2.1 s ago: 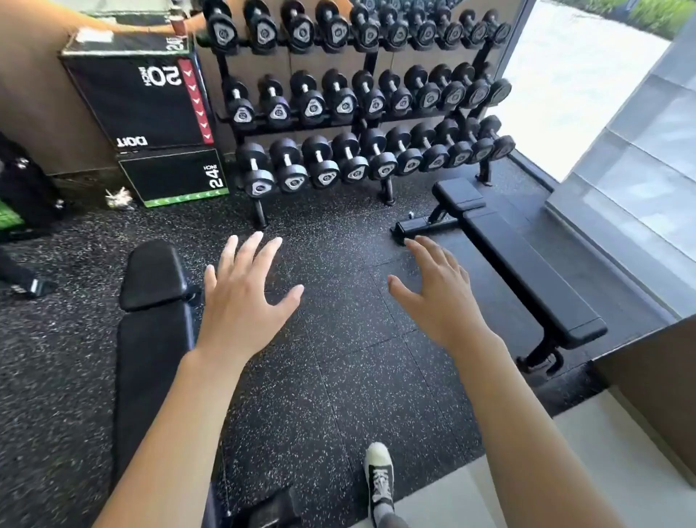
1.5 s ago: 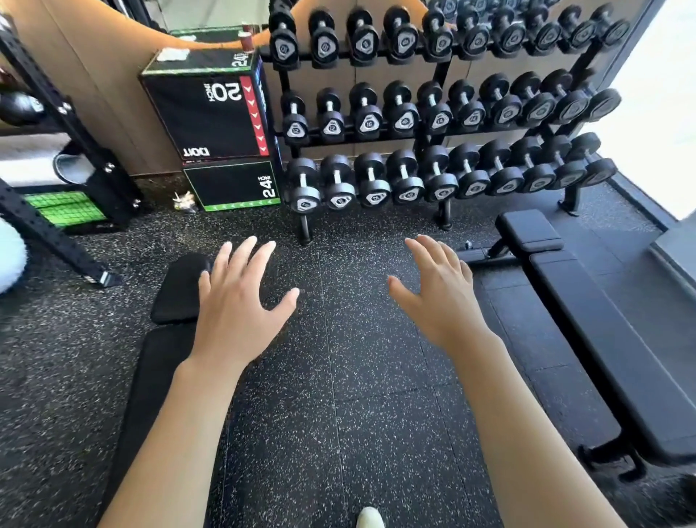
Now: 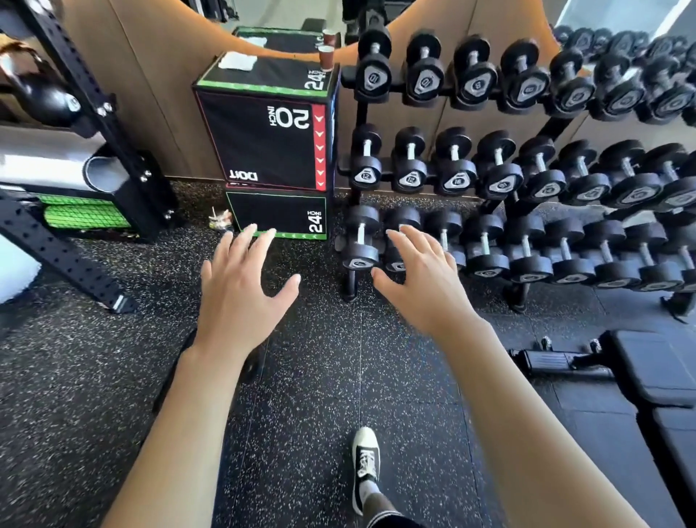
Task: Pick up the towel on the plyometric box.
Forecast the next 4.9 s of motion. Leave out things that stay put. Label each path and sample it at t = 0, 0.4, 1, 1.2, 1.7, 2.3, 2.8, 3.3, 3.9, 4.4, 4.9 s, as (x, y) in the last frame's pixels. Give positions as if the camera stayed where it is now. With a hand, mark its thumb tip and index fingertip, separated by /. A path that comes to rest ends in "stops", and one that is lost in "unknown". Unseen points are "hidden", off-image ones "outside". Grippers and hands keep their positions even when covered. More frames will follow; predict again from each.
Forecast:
left hand: (294, 275)/(270, 231) (327, 198)/(305, 163) (303, 150)/(283, 123) (274, 129)/(256, 104) (228, 94)/(214, 74) (236, 62)/(223, 46) (241, 37)/(228, 23) (226, 30)/(218, 15) (217, 33)/(212, 22) (220, 48)/(213, 38) (214, 59)/(212, 51)
right hand: (376, 268)/(392, 229) (393, 188)/(403, 162) (356, 139)/(364, 120) (324, 121)/(333, 103) (276, 89)/(287, 72) (273, 60)/(281, 53) (273, 43)/(279, 38) (255, 37)/(263, 30) (240, 37)/(249, 32) (237, 46)/(244, 44) (232, 59)/(237, 58)

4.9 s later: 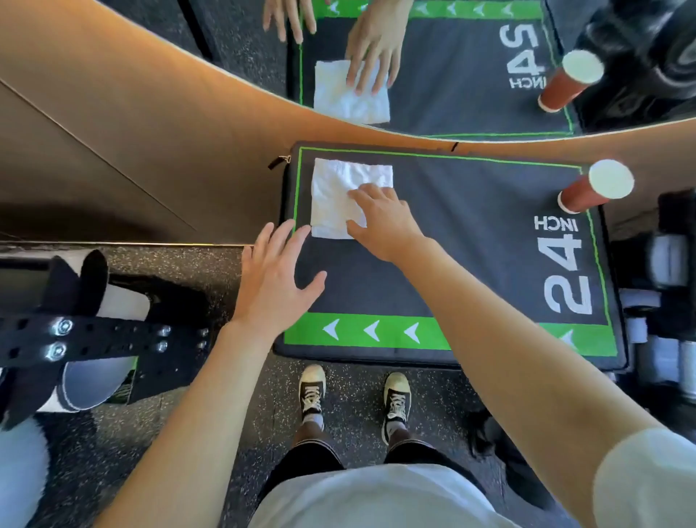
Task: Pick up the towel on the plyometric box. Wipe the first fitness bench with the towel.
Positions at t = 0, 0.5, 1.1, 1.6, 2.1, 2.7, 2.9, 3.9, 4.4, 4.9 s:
small white towel: (346, 196) (364, 253) (382, 294) (369, 302) (409, 290) (538, 354) (567, 431) outside outside outside
left hand: (321, 271)/(304, 228) (328, 295)/(326, 252) (336, 340)/(342, 300) (332, 350)/(336, 310) (364, 326)/(371, 285) (477, 348)/(509, 306) (492, 397)/(538, 362) outside outside outside
right hand: (350, 222)/(353, 195) (361, 283)/(368, 256) (358, 318)/(382, 271) (365, 319)/(385, 305) (412, 300)/(429, 296) (546, 365)/(564, 375) (574, 449)/(596, 459) outside outside outside

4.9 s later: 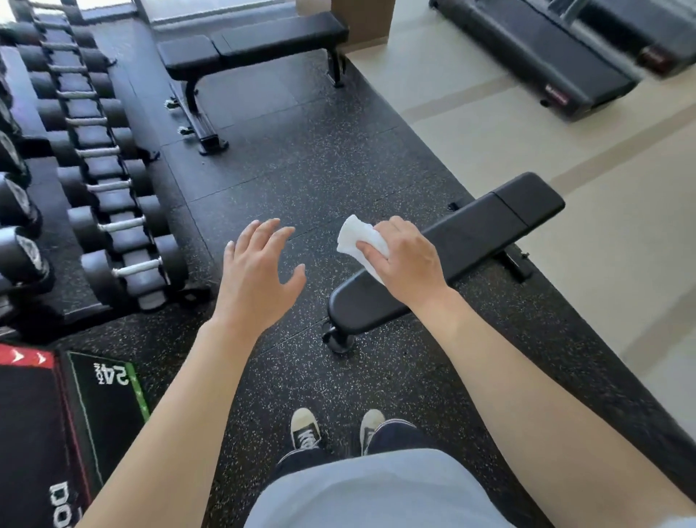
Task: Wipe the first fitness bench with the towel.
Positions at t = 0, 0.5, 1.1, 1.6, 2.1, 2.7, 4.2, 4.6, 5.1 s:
small white towel: (360, 242) (417, 208) (446, 201) (409, 230) (382, 262) (349, 293) (342, 314) (336, 303) (353, 314)
left hand: (300, 266)/(289, 229) (370, 231)/(354, 199) (411, 237)/(389, 210) (374, 266)/(354, 244) (366, 292)/(347, 280) (345, 318)/(331, 307) (354, 331)/(329, 319) (356, 334)/(328, 315) (349, 325)/(328, 311)
right hand: (364, 243)/(378, 239) (422, 207)/(429, 203) (454, 201)/(452, 193) (416, 232)/(414, 223) (386, 263)/(381, 253) (351, 293)/(347, 285) (346, 318)/(347, 315) (339, 305)/(342, 302) (357, 320)/(354, 315)

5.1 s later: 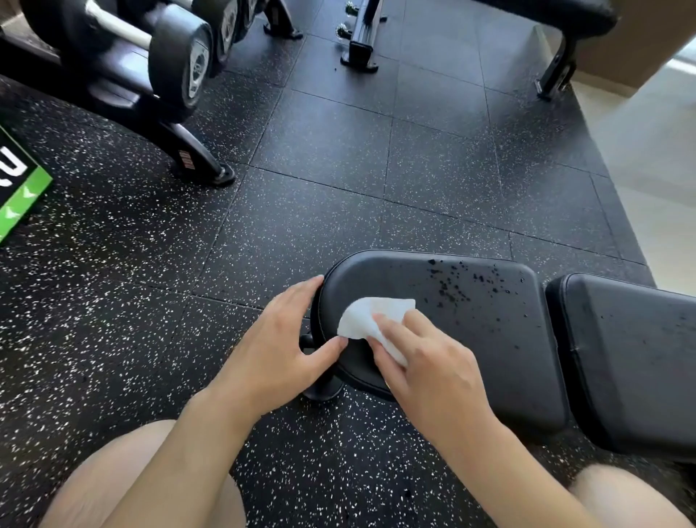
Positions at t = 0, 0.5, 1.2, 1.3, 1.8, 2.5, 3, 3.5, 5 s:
small white towel: (375, 320) (379, 258) (372, 269) (395, 271) (364, 268) (379, 304) (381, 274) (438, 262) (450, 261)
left hand: (343, 337)/(323, 270) (332, 308)/(331, 266) (337, 312)/(332, 272) (342, 314)/(335, 274) (331, 310)/(335, 275) (331, 318)/(334, 294) (332, 326)/(335, 293) (349, 331)/(347, 292) (417, 311)/(421, 275)
right hand: (374, 341)/(376, 325) (377, 276)/(386, 277) (371, 291)/(380, 289) (399, 293)/(404, 288) (363, 294)/(373, 291) (383, 330)/(383, 311) (385, 298)/(389, 290) (444, 271)/(449, 274) (452, 271)/(449, 266)

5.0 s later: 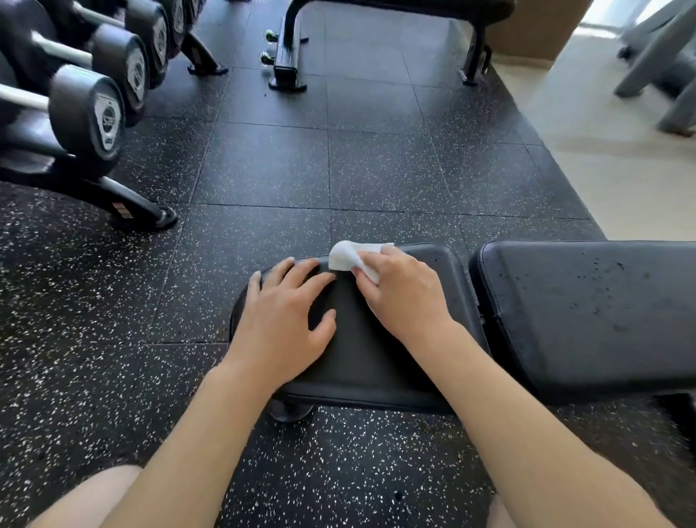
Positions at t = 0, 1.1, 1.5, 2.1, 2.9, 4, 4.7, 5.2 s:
small white towel: (356, 257) (422, 238) (418, 251) (399, 275) (403, 241) (416, 261) (465, 303) (327, 363)
left hand: (331, 312)/(332, 276) (334, 324)/(337, 290) (331, 324)/(336, 294) (319, 316)/(330, 295) (280, 317)/(288, 282) (318, 321)/(327, 294) (330, 311)/(337, 284) (309, 305)/(317, 278)
right hand: (357, 266)/(359, 261) (427, 248)/(430, 248) (423, 260)/(426, 256) (404, 289)/(407, 280) (411, 247)/(417, 249) (417, 269)/(416, 262) (472, 306)/(477, 307) (352, 377)/(340, 357)

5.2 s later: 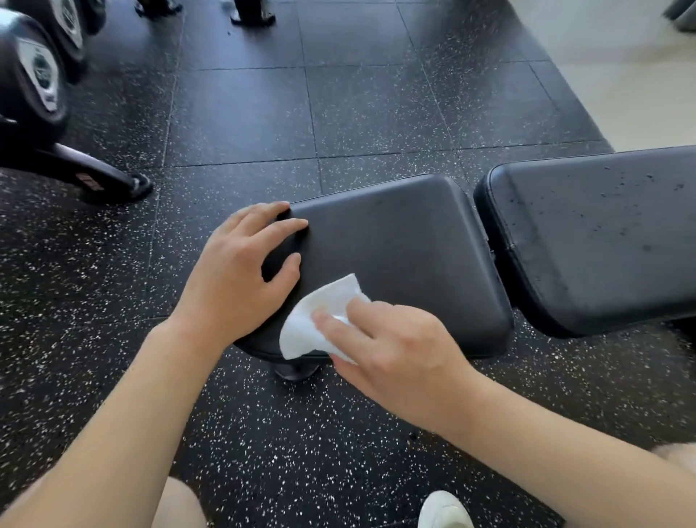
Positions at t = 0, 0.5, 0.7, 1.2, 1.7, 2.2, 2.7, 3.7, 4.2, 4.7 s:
small white towel: (320, 318) (422, 220) (392, 281) (448, 170) (480, 293) (368, 170) (417, 182) (298, 227) (402, 158) (384, 184)
left hand: (293, 257)/(300, 225) (342, 269)/(349, 240) (353, 270)/(358, 239) (355, 278)/(362, 245) (353, 277)/(360, 245) (322, 274)/(337, 247) (284, 277)/(291, 240) (271, 260)/(268, 229) (272, 263)/(270, 230) (276, 266)/(273, 234)
right hand: (350, 330)/(333, 310) (426, 233)/(428, 221) (401, 304)/(396, 282) (457, 173)/(459, 193) (483, 305)/(483, 283) (370, 175)/(381, 177) (421, 184)/(427, 188) (303, 247)/(310, 233) (404, 157)/(414, 163) (385, 190)/(396, 192)

